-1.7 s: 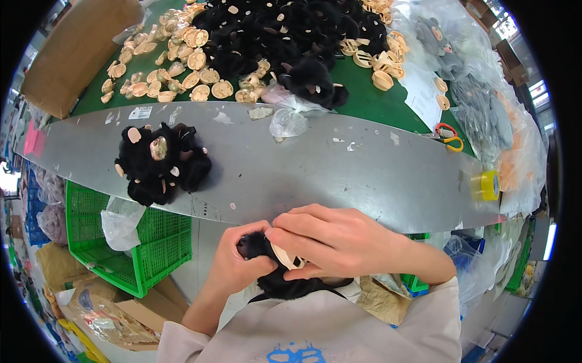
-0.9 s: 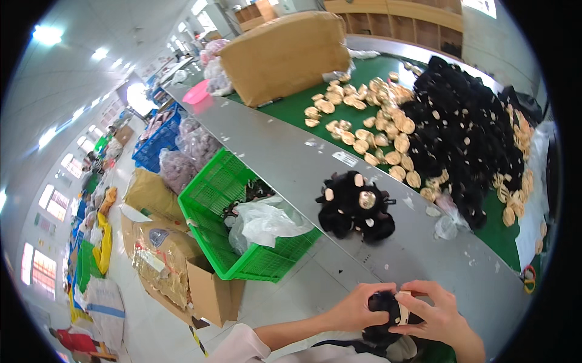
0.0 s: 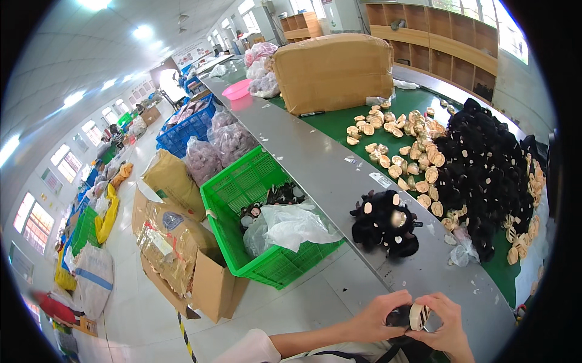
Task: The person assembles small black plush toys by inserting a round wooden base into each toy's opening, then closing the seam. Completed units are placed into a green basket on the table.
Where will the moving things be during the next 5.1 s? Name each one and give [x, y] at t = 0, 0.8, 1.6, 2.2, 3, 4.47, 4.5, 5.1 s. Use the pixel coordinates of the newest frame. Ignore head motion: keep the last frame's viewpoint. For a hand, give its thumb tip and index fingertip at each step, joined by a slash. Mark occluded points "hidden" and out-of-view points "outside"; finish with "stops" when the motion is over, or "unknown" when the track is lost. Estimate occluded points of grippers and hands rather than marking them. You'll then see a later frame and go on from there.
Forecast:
black plush toy with horns: [400, 319] [400, 291] [423, 304] [431, 303] [432, 312] [437, 318] [438, 318] [443, 319]
round beige slotted base: [419, 317] [408, 293] [427, 310] [433, 311] [439, 312] [441, 323] [442, 323] [445, 327]
left hand: [403, 328]/[411, 307] [397, 293]/[397, 279] [418, 303]/[413, 300] [425, 309]/[420, 309] [434, 309]/[427, 309] [433, 324]/[424, 323] stops
right hand: [407, 332]/[419, 305] [417, 285]/[419, 290] [436, 301]/[435, 305] [442, 305]/[444, 299] [450, 305]/[455, 294] [462, 307]/[449, 317] [462, 307]/[449, 316] [463, 319]/[453, 316]

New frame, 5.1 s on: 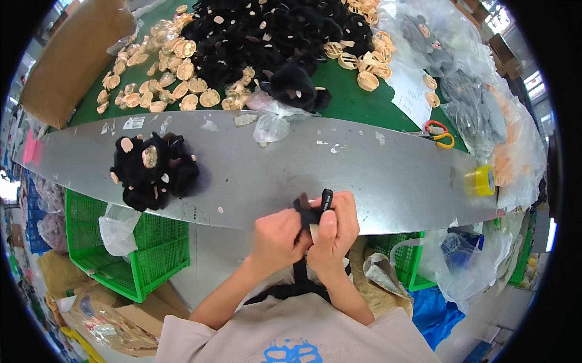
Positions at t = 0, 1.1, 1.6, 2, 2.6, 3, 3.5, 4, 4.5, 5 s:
black plush toy with horns: [308, 218] [197, 193] [181, 178] [179, 184] stops
black plush toy with horns: hidden hidden hidden hidden [219, 59] [272, 56] [310, 80] [342, 146] [282, 230] [275, 229]
gold and beige doll face piece: hidden hidden hidden hidden hidden hidden hidden [363, 183] [331, 219] [319, 234]
left hand: [302, 226]/[295, 230] [171, 194]/[166, 207] [184, 197]/[168, 172] [248, 243]/[241, 224] [264, 242]/[267, 225] [256, 233]/[259, 216] [254, 225]/[258, 207] [273, 218]/[261, 179] [283, 224]/[281, 211] [280, 224]/[271, 205]
right hand: [333, 211]/[318, 208] [336, 197]/[328, 196] [248, 121]/[249, 117] [218, 100]/[220, 91] [226, 68]/[226, 50] [281, 56]/[284, 40] [332, 85]/[342, 82] [350, 156]/[346, 153] [299, 219]/[303, 213] [291, 234]/[297, 226]

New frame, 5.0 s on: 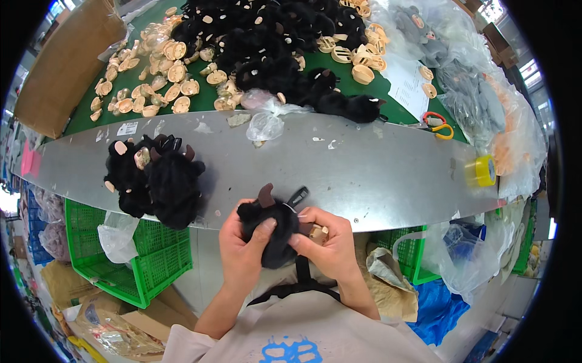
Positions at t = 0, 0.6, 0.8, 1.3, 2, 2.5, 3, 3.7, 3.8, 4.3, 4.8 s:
black plush toy with horns: [273, 231] [273, 235] [273, 234] [293, 240] [256, 238] [260, 246] [257, 246] [260, 235] [262, 239] [285, 258] [292, 260]
gold and beige doll face piece: [318, 234] [319, 232] [320, 247] [316, 256] [303, 248] [312, 243] [299, 256] [285, 238] [287, 238] [314, 246] [317, 238]
left hand: [277, 226]/[267, 207] [272, 236]/[260, 202] [268, 226]/[250, 187] [290, 274]/[285, 230] [260, 236]/[257, 211] [261, 242]/[265, 219] [265, 247]/[266, 229] [265, 233]/[265, 225] [263, 236]/[269, 230] [284, 263]/[290, 244] [284, 267]/[288, 262]
right hand: [290, 236]/[295, 227] [299, 226]/[303, 226] [291, 248]/[298, 250] [288, 259]/[291, 253] [295, 244]/[288, 218] [299, 241]/[293, 224] [281, 252]/[285, 235] [271, 253]/[274, 218] [267, 258]/[270, 223] [292, 254]/[300, 225] [302, 246]/[300, 223]

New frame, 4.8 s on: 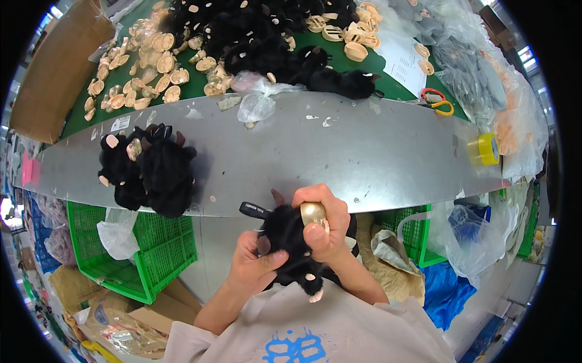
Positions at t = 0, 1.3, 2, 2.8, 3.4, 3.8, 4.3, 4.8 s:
black plush toy with horns: [289, 242] [267, 228] [279, 230] [301, 256] [315, 277] [300, 262] [281, 269] [275, 248]
gold and beige doll face piece: [315, 218] [299, 226] [305, 237] hidden hidden hidden hidden hidden
left hand: [282, 251]/[286, 245] [276, 232]/[269, 215] [288, 244]/[274, 226] [285, 268]/[289, 245] [307, 268]/[298, 261] [302, 253]/[277, 260] [293, 270]/[253, 250] [275, 247]/[278, 253]
right hand: [299, 226]/[297, 202] [288, 232]/[297, 199] [309, 251]/[297, 185] [305, 268]/[315, 249] [313, 287]/[328, 278] [295, 257]/[321, 250] [294, 258]/[301, 254] [286, 245]/[289, 232]

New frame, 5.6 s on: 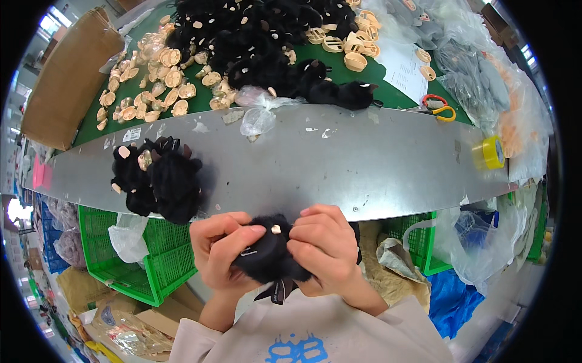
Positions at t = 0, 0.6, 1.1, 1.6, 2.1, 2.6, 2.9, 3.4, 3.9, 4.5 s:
black plush toy with horns: [273, 251] [271, 242] [294, 234] [302, 255] [294, 233] [257, 224] [270, 219] [293, 254] [288, 278] [257, 243]
round beige slotted base: [356, 62] [356, 62] [356, 62] [356, 62] [356, 62] [355, 56] [326, 122] [278, 237] [281, 260] [264, 247]
left hand: [277, 238]/[254, 228] [267, 236]/[251, 219] [283, 250]/[274, 236] [285, 260]/[296, 233] [284, 252]/[280, 215] [251, 238]/[242, 223] [264, 230]/[258, 215] [286, 250]/[282, 238] [283, 259]/[292, 240] [286, 246]/[245, 213]
right hand: [291, 253]/[290, 242] [273, 265]/[285, 219] [285, 251]/[291, 200] [310, 224]/[285, 201] [329, 192]/[315, 182] [356, 62]/[360, 54] [334, 114]/[325, 102] [277, 198]/[258, 195] [254, 242]/[257, 213] [247, 207]/[263, 224]

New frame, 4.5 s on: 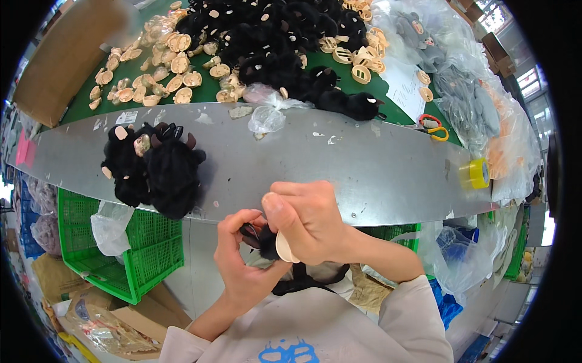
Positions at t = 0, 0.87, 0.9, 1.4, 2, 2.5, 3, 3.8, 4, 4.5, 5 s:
black plush toy with horns: [266, 243] [273, 210] [273, 211] [263, 204] [276, 206] [267, 205] [176, 169] [172, 179] stops
round beige slotted base: [287, 247] [291, 213] [289, 214] hidden hidden hidden hidden hidden hidden hidden hidden
black plush toy with horns: hidden hidden hidden hidden hidden hidden [271, 71] [271, 71] [278, 70] [264, 211] [260, 213]
gold and beige doll face piece: hidden hidden hidden hidden hidden hidden [228, 86] [291, 57] [293, 84] [299, 196] [312, 216]
left hand: [290, 248]/[255, 211] [273, 220]/[259, 227] [275, 220]/[261, 227] [272, 218]/[259, 227] [284, 220]/[273, 225] [265, 212]/[255, 221] [197, 180]/[186, 158] [201, 224]/[188, 203] [223, 231]/[217, 213] [275, 217]/[257, 176] [244, 205]/[246, 190]
right hand: [266, 204]/[274, 223] [279, 206]/[297, 206] [283, 203]/[297, 204] [275, 187]/[277, 183] [294, 172]/[285, 185] [273, 165]/[280, 160] [227, 100]/[232, 91] [277, 57]/[282, 49] [284, 72]/[292, 65] [281, 210]/[281, 201] [289, 214]/[294, 210]

